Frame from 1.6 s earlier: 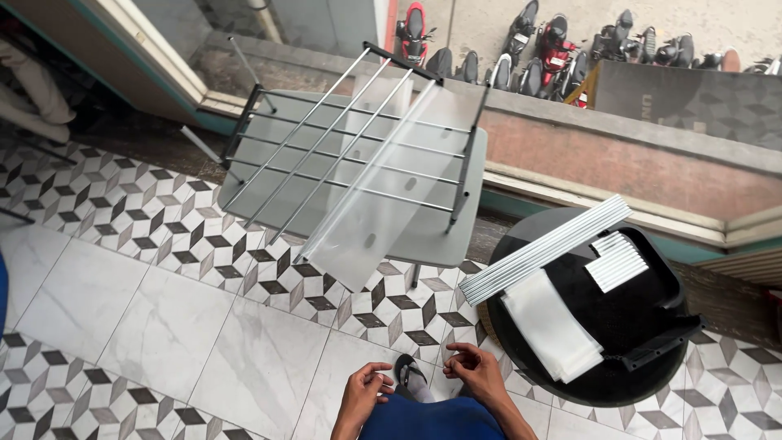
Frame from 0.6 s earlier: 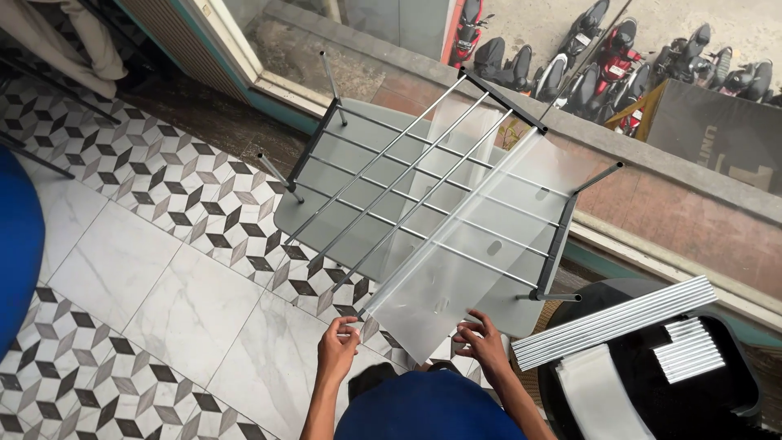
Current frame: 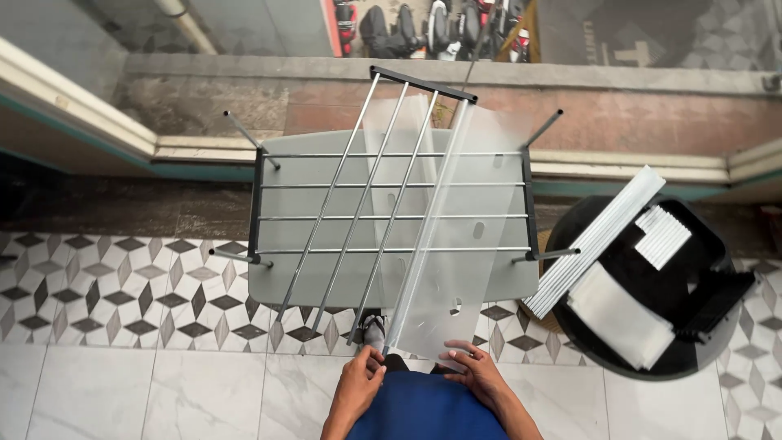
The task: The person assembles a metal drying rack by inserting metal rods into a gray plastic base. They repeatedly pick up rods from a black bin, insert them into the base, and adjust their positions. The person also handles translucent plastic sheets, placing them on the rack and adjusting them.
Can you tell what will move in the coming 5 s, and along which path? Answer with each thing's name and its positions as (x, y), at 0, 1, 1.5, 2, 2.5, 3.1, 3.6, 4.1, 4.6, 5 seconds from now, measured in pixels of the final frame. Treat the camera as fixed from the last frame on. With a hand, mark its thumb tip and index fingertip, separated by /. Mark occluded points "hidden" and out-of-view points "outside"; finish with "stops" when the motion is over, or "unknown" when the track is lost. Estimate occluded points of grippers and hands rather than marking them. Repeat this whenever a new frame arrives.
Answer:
translucent plastic sheet with holes: (455, 235) (475, 233) (470, 249) (455, 314) (449, 368) outside outside outside outside outside
black bracket with attached metal rods: (364, 198) (374, 196) (374, 195) (366, 192) (363, 189) (365, 179) (367, 183) (363, 201) stops
left hand: (383, 369)/(379, 363) (373, 322)/(373, 301) (375, 319)/(376, 298) (371, 320)/(372, 299) (369, 316)/(370, 295) (373, 309)/(373, 289) (368, 311)/(368, 285) (356, 424)/(377, 396) outside outside
right hand: (452, 352)/(445, 343) (411, 348)/(403, 345) (400, 369)/(393, 368) (386, 437)/(381, 439) outside outside outside outside outside outside

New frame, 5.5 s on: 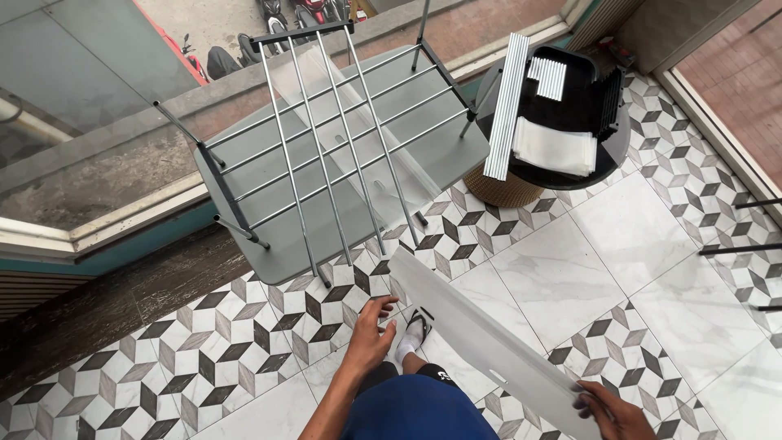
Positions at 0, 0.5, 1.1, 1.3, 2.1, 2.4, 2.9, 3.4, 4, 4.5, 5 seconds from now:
translucent plastic sheet with holes: (495, 346) (538, 303) (527, 259) (493, 246) (411, 186) (397, 159) (388, 153) (375, 147) (365, 138) (360, 135) (360, 132)
left hand: (397, 324)/(397, 298) (481, 334)/(479, 302) (477, 277)/(453, 252) (455, 265)/(426, 248) (421, 254)/(419, 250) (426, 251)/(423, 247) (425, 250)/(425, 250) (419, 235)/(419, 237) (411, 235)/(410, 241) (399, 232)/(396, 238) (391, 236)/(391, 238)
right hand: (583, 397)/(579, 383) (622, 350)/(607, 345) (563, 264)/(552, 265) (533, 251)/(525, 253) (478, 242)/(473, 247) (460, 216)/(456, 220) (457, 225)/(456, 226) (454, 209)/(454, 207) (450, 193)/(450, 190) (440, 187)/(444, 185) (434, 193)/(436, 196)

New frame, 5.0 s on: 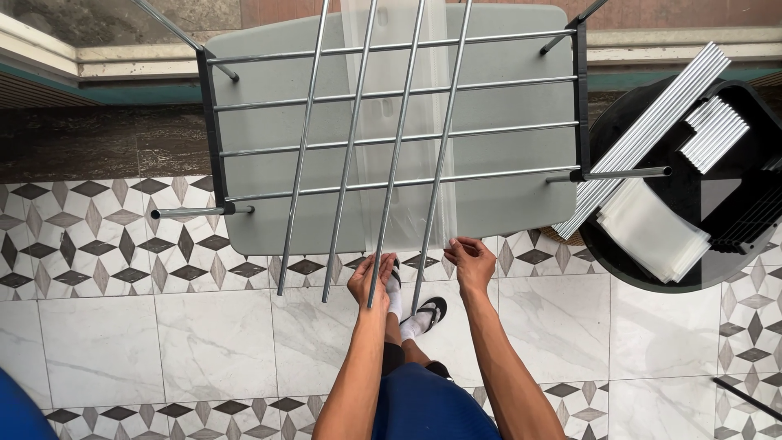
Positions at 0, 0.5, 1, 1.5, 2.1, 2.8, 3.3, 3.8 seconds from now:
black bracket with attached metal rods: (353, 132) (353, 132) (353, 132) (353, 132) (353, 132) (353, 132) (348, 156) (360, 173)
long metal rod: (445, 137) (445, 137) (445, 137) (445, 137) (445, 137) (445, 137) (453, 169) (459, 178)
left hand: (376, 255)/(377, 255) (366, 250)/(361, 252) (368, 251)/(363, 253) (366, 246)/(361, 249) (362, 249)/(361, 250) (352, 321)/(362, 314) (331, 342)/(344, 339) (318, 309)/(330, 306)
right hand: (453, 239)/(454, 239) (444, 243)/(452, 237) (443, 250)/(450, 241) (441, 239)/(450, 231) (443, 243)/(450, 239) (427, 263)/(419, 250) (436, 239)/(427, 237) (446, 246)/(440, 244)

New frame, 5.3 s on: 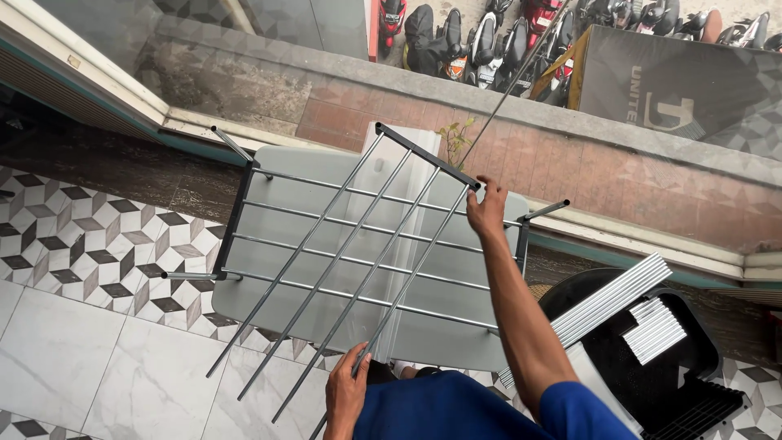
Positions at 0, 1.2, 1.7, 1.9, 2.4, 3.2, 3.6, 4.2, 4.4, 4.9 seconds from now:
long metal rod: (391, 312) (393, 318) (395, 320) (394, 320) (395, 319) (397, 319) stops
left hand: (368, 354)/(365, 345) (377, 345)/(369, 343) (376, 341)/(376, 366) (374, 341)/(370, 363) (373, 344)/(372, 347) (382, 337)/(380, 346) (383, 334)/(386, 347) (389, 334)/(394, 352) (386, 331)/(392, 347) (389, 329)/(391, 344)
right hand: (472, 188)/(481, 173) (464, 169)/(466, 196) (464, 165)/(471, 195) (461, 166)/(470, 195) stops

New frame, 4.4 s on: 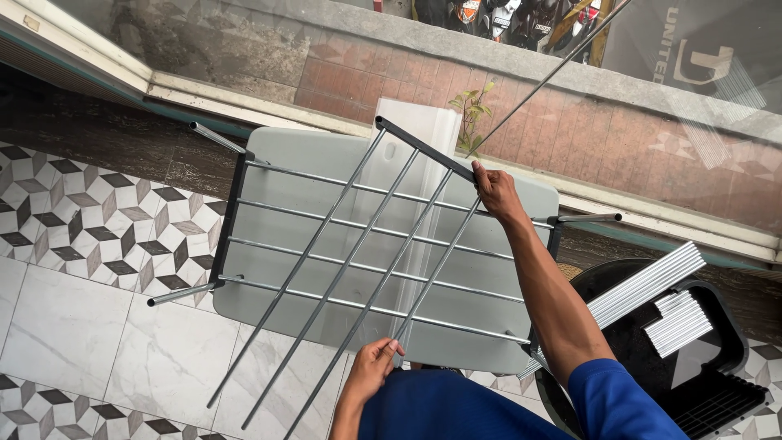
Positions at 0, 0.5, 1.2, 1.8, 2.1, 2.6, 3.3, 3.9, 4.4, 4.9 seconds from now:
black bracket with attached metal rods: (342, 271) (338, 269) (338, 268) (342, 266) (341, 269) (509, 223) stops
long metal rod: (412, 315) (409, 315) (408, 315) (404, 336) (397, 344) (407, 318) (450, 301) outside outside outside
left hand: (394, 339)/(400, 353) (397, 336)/(399, 349) (400, 333)/(401, 344) (387, 367)/(396, 388) (380, 380)/(390, 398) (382, 387)/(397, 398) outside outside outside outside
right hand: (474, 161)/(484, 193) (475, 160)/(483, 193) (475, 163)/(483, 195) (484, 161)/(486, 193) (494, 166)/(485, 177) (520, 151)/(507, 154) outside outside outside outside

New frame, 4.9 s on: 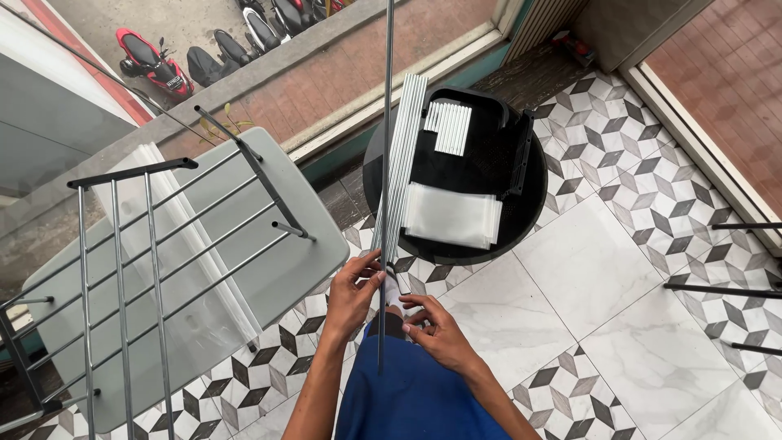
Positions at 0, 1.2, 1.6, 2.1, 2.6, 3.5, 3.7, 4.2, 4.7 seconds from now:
long metal rod: (386, 165) (379, 154) (381, 143) (382, 144) (383, 147) stops
left hand: (384, 274)/(382, 250) (368, 182)/(367, 171) (369, 180)/(368, 167) stops
right hand: (404, 328)/(400, 302) (414, 210)/(413, 207) stops

